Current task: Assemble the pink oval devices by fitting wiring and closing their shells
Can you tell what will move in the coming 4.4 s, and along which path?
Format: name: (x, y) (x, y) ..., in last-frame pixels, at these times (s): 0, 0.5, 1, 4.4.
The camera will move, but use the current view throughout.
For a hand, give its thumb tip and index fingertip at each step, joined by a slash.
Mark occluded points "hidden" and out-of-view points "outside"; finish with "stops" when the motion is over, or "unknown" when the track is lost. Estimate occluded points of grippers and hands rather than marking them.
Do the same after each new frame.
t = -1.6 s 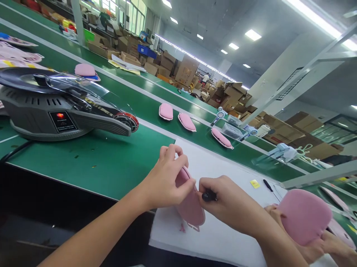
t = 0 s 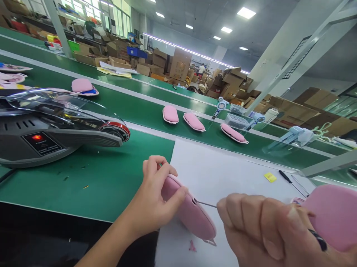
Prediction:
pink oval device: (190, 211) (190, 209) (187, 212) (191, 202)
small black screwdriver: (259, 219) (242, 204) (218, 198) (229, 216)
left hand: (181, 185)/(178, 183) (181, 184)/(178, 180) (176, 191)/(174, 184) (180, 190)/(174, 176)
right hand: (281, 204)/(272, 252) (273, 185)/(266, 226) (241, 172)/(241, 201) (212, 209)/(210, 204)

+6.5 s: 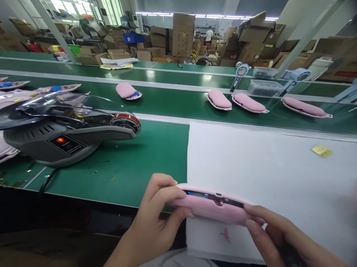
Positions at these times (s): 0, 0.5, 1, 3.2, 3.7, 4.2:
pink oval device: (215, 205) (215, 214) (218, 211) (205, 213) (218, 215) (225, 223)
left hand: (182, 204)/(184, 198) (183, 214)/(178, 217) (175, 210)/(189, 209) (169, 198)/(166, 205) (195, 213)/(179, 186) (200, 201)/(191, 190)

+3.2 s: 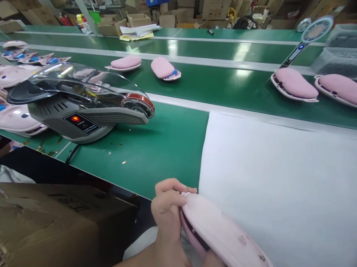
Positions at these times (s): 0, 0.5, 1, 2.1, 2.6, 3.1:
pink oval device: (220, 234) (240, 249) (251, 262) hidden hidden (251, 245)
left hand: (177, 201)/(172, 209) (206, 227)/(191, 195) (217, 219)/(207, 202) unknown

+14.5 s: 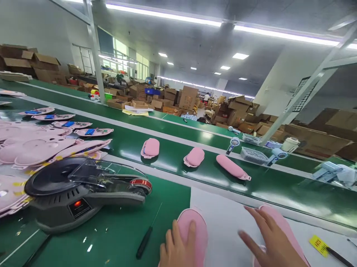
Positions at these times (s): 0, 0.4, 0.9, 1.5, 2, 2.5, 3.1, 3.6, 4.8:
pink oval device: (192, 236) (180, 243) outside outside outside outside outside outside outside
left hand: (189, 263)/(191, 224) (184, 230)/(172, 202) (195, 254)/(195, 216) (198, 253)/(193, 224) outside/(179, 228) (182, 243)/(197, 243) (187, 235)/(210, 249) (197, 233)/(219, 251) (211, 256)/(217, 241)

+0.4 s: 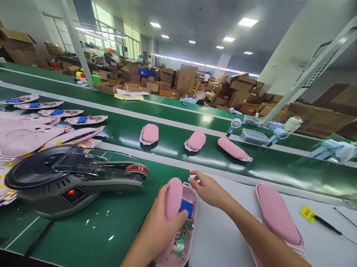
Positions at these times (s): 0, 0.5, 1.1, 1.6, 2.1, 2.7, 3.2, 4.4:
pink oval device: (178, 221) (193, 247) outside (200, 258) outside outside outside outside
left hand: (182, 210)/(170, 185) (192, 232)/(193, 197) (195, 232)/(191, 204) (191, 263)/(177, 209) (180, 222)/(195, 220) (185, 214)/(208, 224) (194, 213)/(216, 226) (208, 233)/(215, 218)
right hand: (189, 179)/(187, 176) (217, 211)/(213, 199) outside/(198, 256) outside/(202, 239) outside/(224, 260) outside/(223, 253) outside (216, 255)/outside

